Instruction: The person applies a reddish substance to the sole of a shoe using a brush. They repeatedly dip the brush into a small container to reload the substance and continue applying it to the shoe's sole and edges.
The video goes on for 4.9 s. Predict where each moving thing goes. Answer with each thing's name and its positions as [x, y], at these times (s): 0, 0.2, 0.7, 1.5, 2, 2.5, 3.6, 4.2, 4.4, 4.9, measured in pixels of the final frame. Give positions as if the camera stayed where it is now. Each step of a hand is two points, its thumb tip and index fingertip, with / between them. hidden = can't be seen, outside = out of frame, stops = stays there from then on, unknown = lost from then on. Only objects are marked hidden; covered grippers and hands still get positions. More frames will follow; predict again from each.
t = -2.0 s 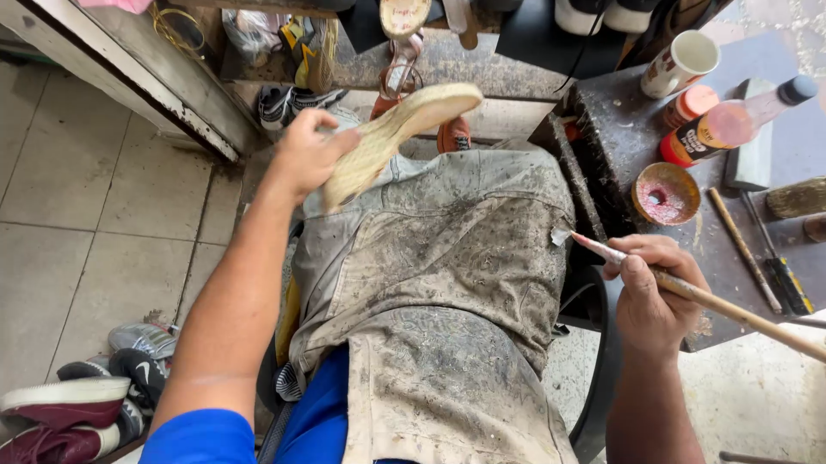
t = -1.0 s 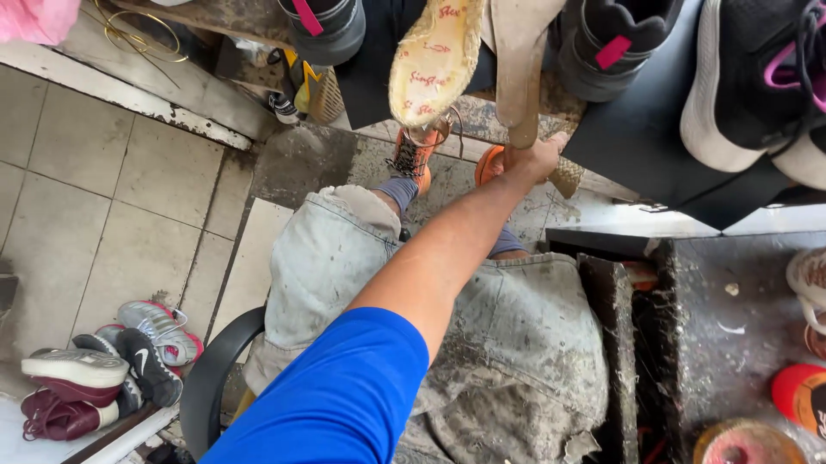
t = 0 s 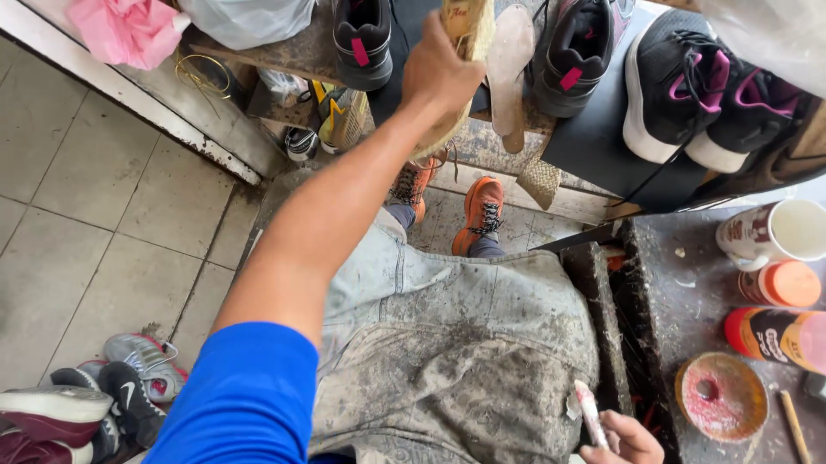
woven wedge shoe sole: [465, 58] [441, 138] [447, 311] [486, 370] [488, 384] [499, 377] [457, 358] [446, 408] [460, 416] [467, 416]
long wooden-handled brush: [594, 425] [569, 438] [558, 424] outside outside outside outside outside outside outside
left hand: [470, 70]/[444, 31] [445, 161]/[444, 119] [433, 356]/[434, 299] [439, 422]/[422, 359] [431, 456]/[442, 393] [441, 442]/[471, 386] [432, 367]/[428, 283] [476, 367]/[493, 327] [481, 367]/[492, 328] [472, 388]/[491, 334]
right hand: [594, 447]/[597, 415] outside/[572, 453] [454, 445]/[494, 401] outside/[696, 452] outside outside [793, 399]/[798, 403] [812, 429]/outside outside outside

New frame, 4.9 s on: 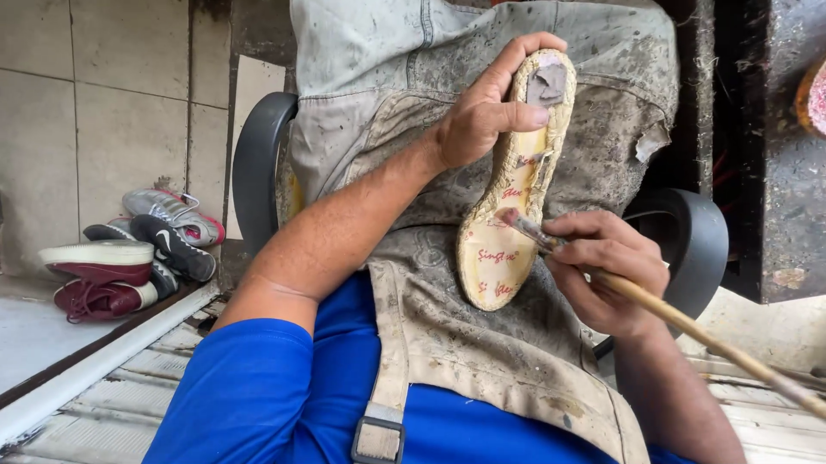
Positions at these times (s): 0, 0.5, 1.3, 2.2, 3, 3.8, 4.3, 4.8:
long wooden-handled brush: [658, 309] [649, 311] [655, 301] [655, 304] [645, 327] [684, 290] [650, 330] [663, 286]
left hand: [540, 119]/[563, 48] [519, 155]/[560, 53] [503, 187]/[544, 50] [503, 192]/[544, 54] [506, 197]/[546, 59] [506, 197]/[546, 56] [513, 199]/[558, 51] [515, 195]/[575, 48]
right hand: [554, 258]/[558, 258] [543, 251]/[547, 260] [555, 241]/[567, 247] [541, 242]/[556, 244] [531, 259]/[537, 270] [593, 226]/[608, 239] [539, 260]/[541, 272] [552, 254]/[562, 263]

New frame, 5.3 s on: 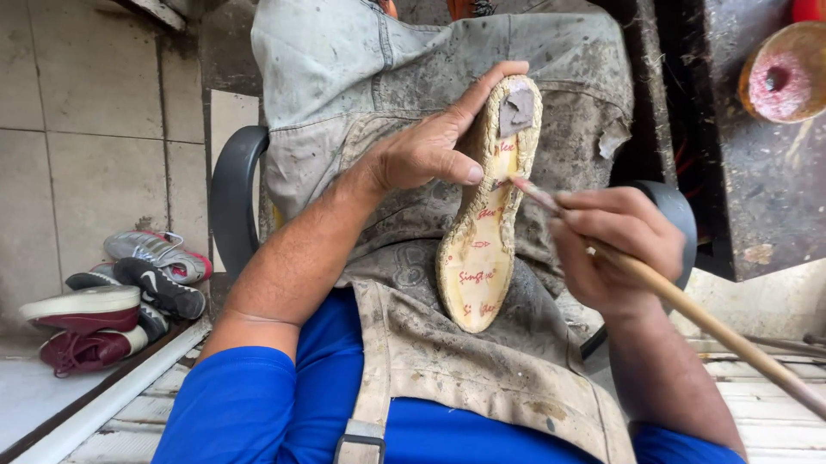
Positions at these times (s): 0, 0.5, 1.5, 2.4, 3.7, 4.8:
woven wedge shoe sole: [490, 206] [482, 207] [474, 202] [474, 204] [461, 207] [477, 183]
long wooden-handled brush: [671, 294] [732, 219] [482, 84] [509, 20] outside outside
left hand: [477, 175]/[524, 65] [480, 163]/[531, 69] [522, 66]/[545, 53] [487, 78]/[518, 73] [516, 145]/[532, 60] [501, 186]/[520, 98]
right hand: [550, 232]/[556, 250] [637, 201]/[664, 188] [522, 129]/[537, 90] [518, 108]/[523, 113] outside outside

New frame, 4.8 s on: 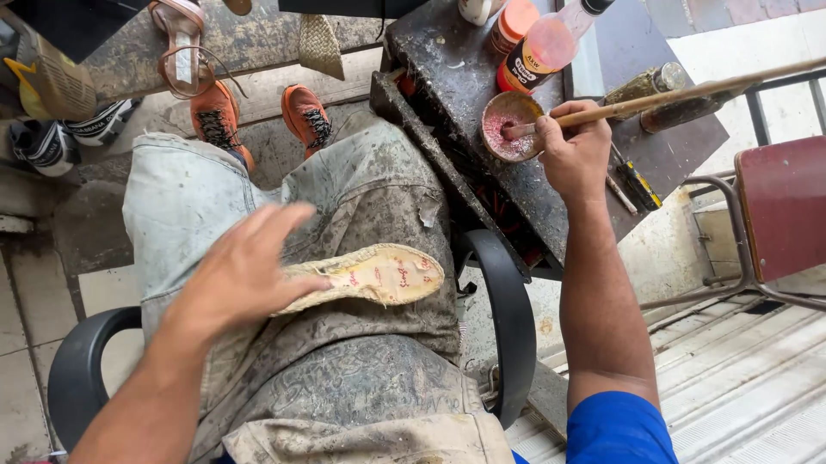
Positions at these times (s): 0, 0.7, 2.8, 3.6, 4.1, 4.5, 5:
woven wedge shoe sole: [355, 277] [370, 292] [370, 292] [398, 283] stops
long wooden-handled brush: [658, 99] [661, 130] [565, 262] [442, 371] [435, 348] [446, 318] [420, 367]
small round bowl with pink residue: [512, 126] [522, 127] [501, 139] stops
left hand: [330, 294]/[319, 217] [506, 167]/[517, 88] [381, 224]/[364, 122] [324, 340]/[311, 305] [324, 347]/[309, 312] [324, 348]/[309, 313] [318, 351]/[311, 313]
right hand: [547, 114]/[555, 114] [547, 119]/[560, 118] [566, 282]/[577, 282] [338, 361]/[352, 351] [341, 342]/[357, 338] [362, 318]/[380, 315] [324, 377]/[334, 380]

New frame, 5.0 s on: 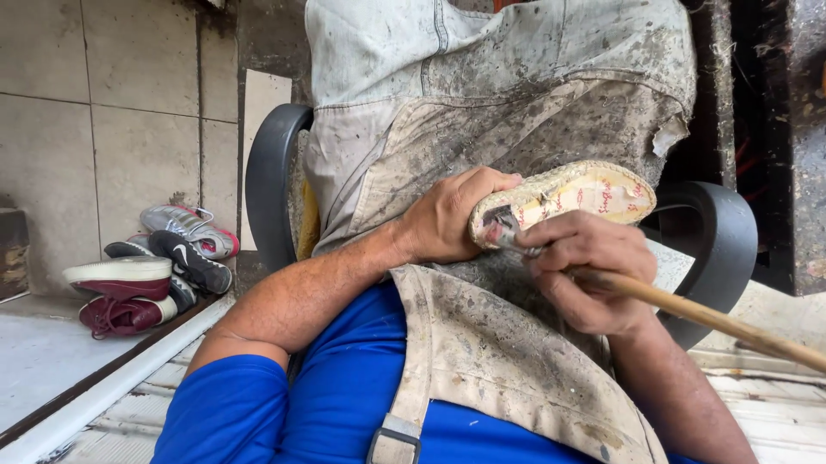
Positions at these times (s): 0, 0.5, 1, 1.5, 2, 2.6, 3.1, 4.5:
woven wedge shoe sole: [561, 200] [557, 199] [557, 199] [532, 204] [525, 262] [523, 251] stops
long wooden-handled brush: [665, 300] [701, 292] [696, 260] [758, 250] outside outside outside outside
left hand: [516, 231]/[511, 188] [508, 228]/[508, 187] [511, 226]/[510, 184] [493, 189]/[512, 129] [531, 208]/[589, 169] [517, 192]/[585, 149] [518, 195]/[592, 152] [520, 200]/[581, 168]
right hand: [526, 259]/[541, 267] [578, 214]/[588, 226] [572, 215]/[590, 223] [630, 238]/[668, 206] [651, 260]/[670, 261] [630, 252]/[639, 264] [674, 178]/[697, 203] [669, 185]/[708, 193]

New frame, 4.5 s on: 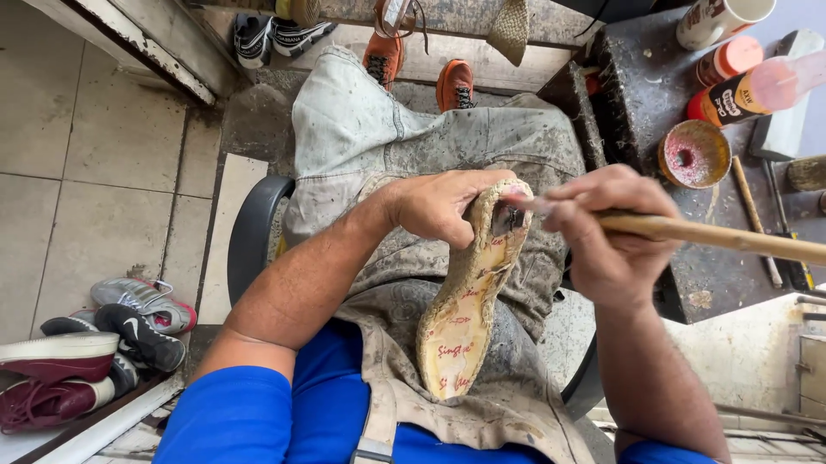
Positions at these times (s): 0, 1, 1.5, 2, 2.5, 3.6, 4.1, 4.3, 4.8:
long wooden-handled brush: [671, 229] [643, 240] [643, 278] [540, 339] [612, 324] [621, 330] [648, 257] [651, 249] [572, 333]
left hand: [465, 239]/[507, 214] [460, 232]/[511, 203] [451, 229]/[508, 197] [449, 225]/[493, 203] [451, 223]/[489, 182] [450, 233]/[472, 193] [460, 244]/[494, 210] [462, 248]/[497, 218] [464, 241]/[496, 200]
right hand: [556, 213]/[577, 215] [533, 228]/[544, 242] [520, 245]/[533, 262] [488, 250]/[487, 258] [491, 239]/[501, 247] [522, 244]/[540, 257] [531, 222]/[546, 229] [522, 215]/[541, 230] [502, 245]/[512, 257]

